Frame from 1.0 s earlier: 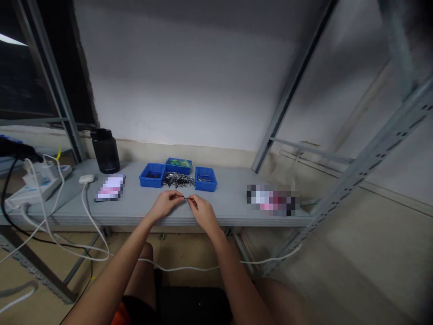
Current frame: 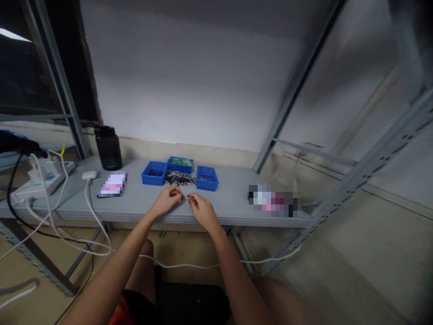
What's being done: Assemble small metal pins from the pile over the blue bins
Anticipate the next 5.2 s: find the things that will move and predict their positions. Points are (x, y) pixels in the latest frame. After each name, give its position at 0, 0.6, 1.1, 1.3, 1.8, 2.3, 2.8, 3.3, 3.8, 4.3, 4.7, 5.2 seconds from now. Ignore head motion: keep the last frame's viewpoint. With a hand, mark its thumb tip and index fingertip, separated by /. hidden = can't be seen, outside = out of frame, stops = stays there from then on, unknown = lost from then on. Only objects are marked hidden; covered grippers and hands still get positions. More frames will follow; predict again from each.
left hand: (182, 195)/(182, 196) (187, 201)/(187, 201) (186, 197)/(187, 200) (187, 201)/(189, 204) (184, 196)/(186, 199) (185, 196)/(186, 199) (184, 197)/(186, 198) (185, 196)/(186, 197) (183, 195)/(182, 196) (188, 201)/(187, 201) stops

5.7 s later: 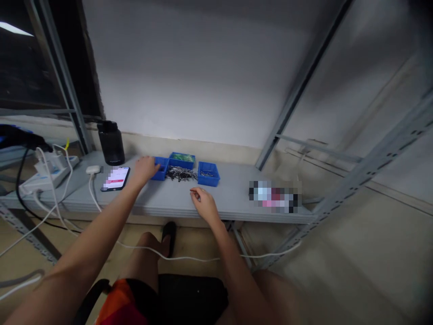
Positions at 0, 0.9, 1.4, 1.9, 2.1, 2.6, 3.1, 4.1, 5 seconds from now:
left hand: (158, 164)/(154, 162) (172, 179)/(174, 181) (175, 178)/(178, 180) (185, 191)/(184, 191) (187, 196)/(185, 196) (185, 193)/(185, 194) stops

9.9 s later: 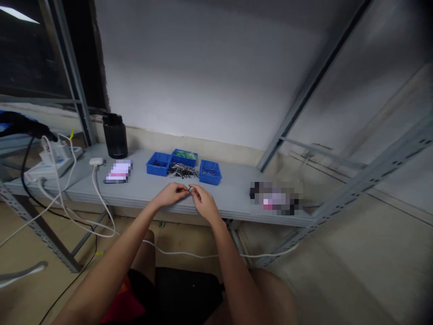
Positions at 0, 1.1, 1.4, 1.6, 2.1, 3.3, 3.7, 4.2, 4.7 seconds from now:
left hand: (189, 193)/(190, 195) (187, 189)/(189, 189) (185, 185)/(185, 187) (185, 186)/(186, 188) (187, 191)/(188, 192) (187, 196)/(189, 197) (185, 191)/(188, 191) stops

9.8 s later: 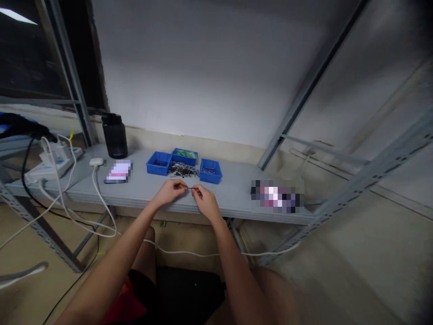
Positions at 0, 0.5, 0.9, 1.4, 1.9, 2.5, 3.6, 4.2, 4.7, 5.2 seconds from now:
left hand: (186, 189)/(188, 190) (185, 190)/(188, 190) (186, 188)/(187, 189) (165, 161)/(166, 160) (176, 178)/(176, 177) (183, 188)/(184, 189) (186, 187)/(185, 189) (186, 184)/(185, 187) (186, 186)/(185, 188) (184, 182)/(182, 185)

